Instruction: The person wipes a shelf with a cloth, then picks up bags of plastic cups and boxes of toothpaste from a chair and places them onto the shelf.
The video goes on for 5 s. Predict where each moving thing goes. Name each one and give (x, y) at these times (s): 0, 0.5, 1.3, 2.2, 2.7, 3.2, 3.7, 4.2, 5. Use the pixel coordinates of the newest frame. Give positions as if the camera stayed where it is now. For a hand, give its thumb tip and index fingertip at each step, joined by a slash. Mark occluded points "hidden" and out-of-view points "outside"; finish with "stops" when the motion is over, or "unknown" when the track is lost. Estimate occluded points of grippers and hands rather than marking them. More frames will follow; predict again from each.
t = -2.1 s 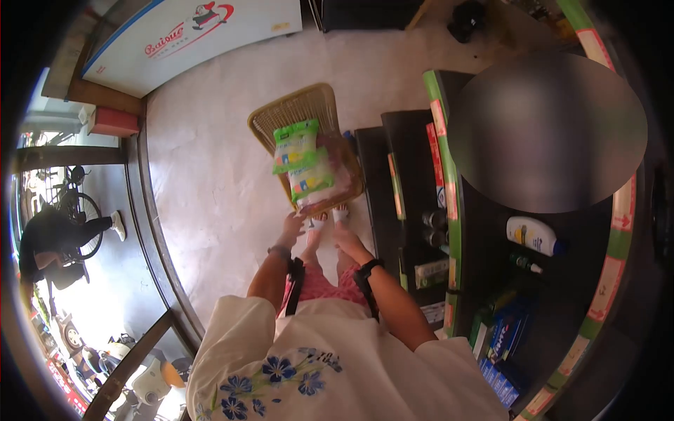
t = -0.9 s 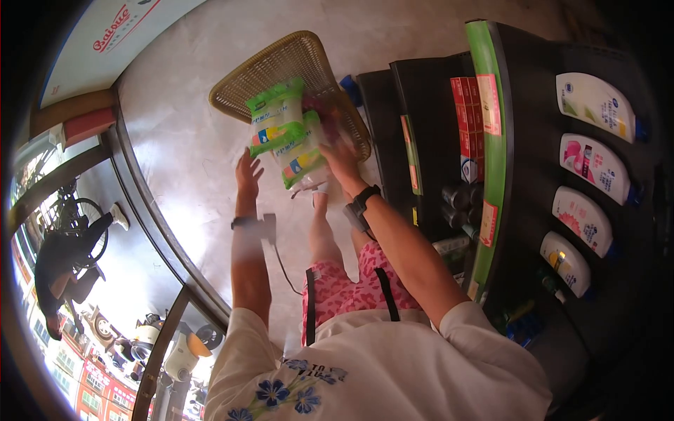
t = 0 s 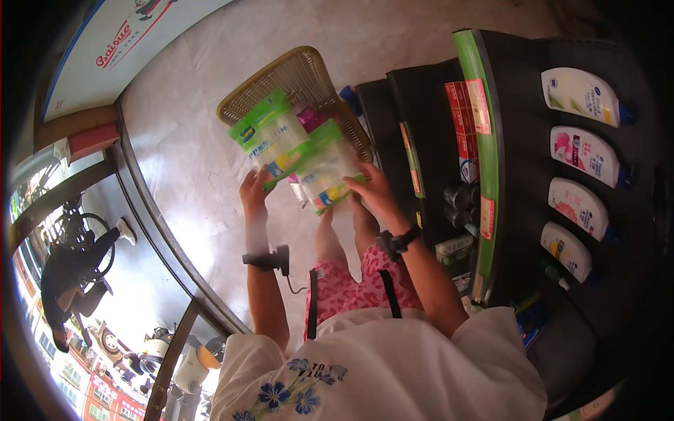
green bag of plastic cups: (272, 139) (350, 114) (355, 132) (355, 141) (366, 148) stops
green bag of plastic cups: (326, 168) (380, 120) (366, 125) (329, 108) (340, 115) (341, 113) (339, 110) (296, 126) (299, 136)
pink bag of plastic cups: (307, 116) (307, 116) (307, 116) (307, 116) (307, 116) (295, 123) (273, 110) (235, 202) (377, 356)
left hand: (263, 168)/(268, 169) (366, 138)/(336, 131) (364, 148)/(349, 143) (369, 154)/(346, 154) (339, 137)/(336, 134) (289, 143)/(279, 126) (258, 137)/(252, 125) (242, 240)/(231, 237) (320, 366)/(308, 333)
right hand: (346, 180)/(353, 164) (382, 145)/(396, 129) (365, 138)/(378, 132) (346, 112)/(341, 97) (355, 125)/(354, 100) (360, 120)/(358, 103) (359, 118)/(359, 101) (309, 122)/(305, 109) (397, 370)/(435, 341)

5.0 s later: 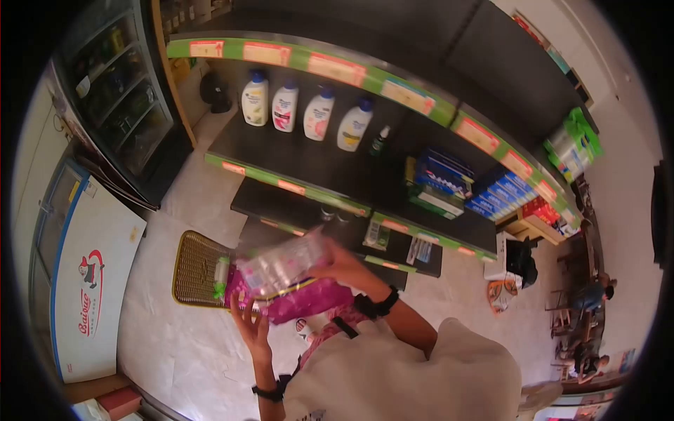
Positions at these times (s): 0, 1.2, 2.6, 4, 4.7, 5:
pink bag of plastic cups: (290, 279) (595, 174) (545, 110) (541, 104) stops
left hand: (268, 316)/(232, 293) (586, 204)/(575, 172) (536, 100)/(516, 79) (264, 359)/(266, 359) (259, 315)/(254, 314) (254, 301)/(253, 302)
right hand: (310, 272)/(311, 239) (596, 248)/(611, 214) (556, 142)/(558, 131) (350, 313)/(349, 312) (256, 268)/(251, 260) (247, 271)/(249, 267)

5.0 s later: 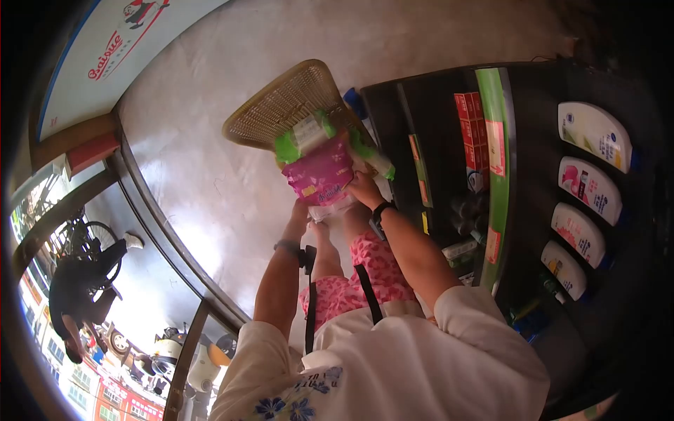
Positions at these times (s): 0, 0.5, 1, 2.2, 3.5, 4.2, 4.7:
pink bag of plastic cups: (321, 177) (318, 178) (345, 268) outside outside stops
left hand: (316, 203)/(313, 194) (300, 210)/(300, 200) (307, 284)/(309, 257) outside outside (302, 315)/(297, 310) (265, 270)/(267, 265)
right hand: (344, 184)/(350, 175) (338, 198)/(346, 194) (356, 313)/(364, 295) outside outside (375, 331)/(375, 329) (375, 311)/(379, 309)

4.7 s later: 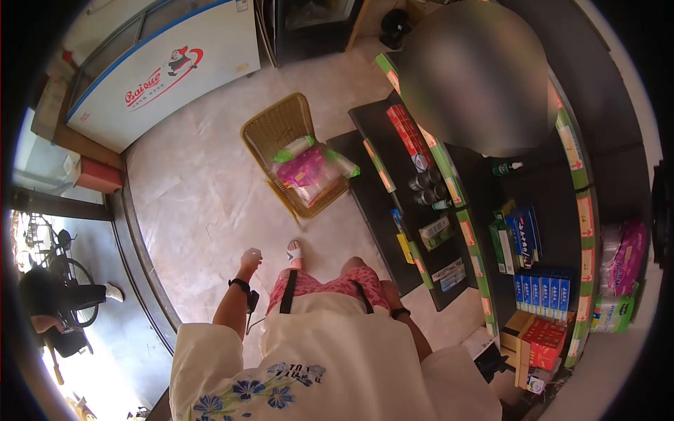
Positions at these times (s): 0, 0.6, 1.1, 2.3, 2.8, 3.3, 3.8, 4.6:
green bag of plastic cups: (342, 163) (342, 163) (333, 160) (364, 181) (469, 234) (595, 253) (638, 208) (621, 180)
left hand: (259, 253)/(261, 251) (285, 227)/(288, 229) (350, 176)/(351, 174) (342, 183)/(346, 170) (463, 229)/(476, 194) (592, 239)/(595, 211) (640, 202)/(642, 178) (621, 170)/(620, 149)
right hand: (374, 286)/(378, 288) (356, 202)/(357, 200) (341, 166)/(341, 151) (404, 203)/(432, 176) (480, 287)/(503, 259) (585, 314)/(602, 294) (632, 248)/(635, 244) (625, 206)/(622, 201)

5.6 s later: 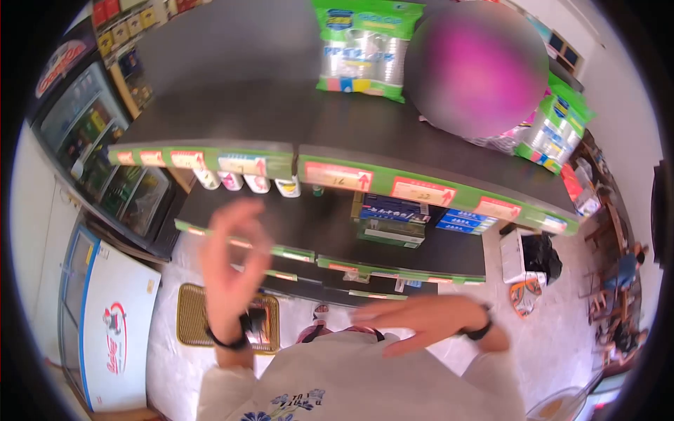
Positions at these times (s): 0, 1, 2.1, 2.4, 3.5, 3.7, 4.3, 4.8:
green bag of plastic cups: (219, 320) (219, 320) (213, 320) (218, 322) (207, 326) (224, 332) (286, 306) (388, 147)
left hand: (267, 242)/(258, 207) (291, 414)/(293, 413) (217, 340)/(219, 340) (220, 335)/(220, 335) (190, 345)/(194, 346) (208, 350)/(210, 351) (245, 369)/(233, 355) (318, 269)/(283, 207)
right hand: (386, 350)/(356, 317) (360, 377)/(365, 376) (215, 311)/(210, 302) (211, 309)/(209, 300) (228, 338)/(220, 321) (247, 351)/(239, 335) (317, 356)/(330, 340) (454, 273)/(466, 210)

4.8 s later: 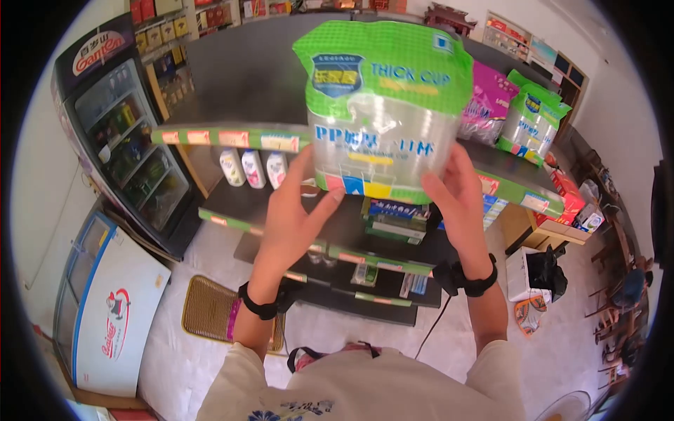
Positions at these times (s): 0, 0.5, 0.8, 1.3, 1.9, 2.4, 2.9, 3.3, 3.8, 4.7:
green bag of plastic cups: (381, 114) (371, 46) (367, 66) (372, 69) (369, 79) stops
pink bag of plastic cups: (235, 319) (235, 319) (235, 319) (235, 319) (235, 319) (235, 319) (235, 319) (235, 319) (242, 321) (261, 305)
left hand: (335, 192)/(316, 147) (344, 89)/(330, 61) (337, 100)/(326, 78) (341, 103)/(326, 72) (301, 275)/(299, 262) (309, 396)/(308, 397) (280, 363)/(283, 363) (261, 339)/(258, 334) (246, 332)/(248, 332) (248, 318)/(252, 314)
right hand: (424, 176)/(429, 143) (401, 81)/(425, 64) (377, 98)/(408, 78) (380, 104)/(407, 84) (375, 276)/(371, 269) (386, 354)/(389, 355) (337, 320)/(340, 321) (260, 305)/(261, 304) (242, 312)/(240, 305) (280, 308)/(280, 296)

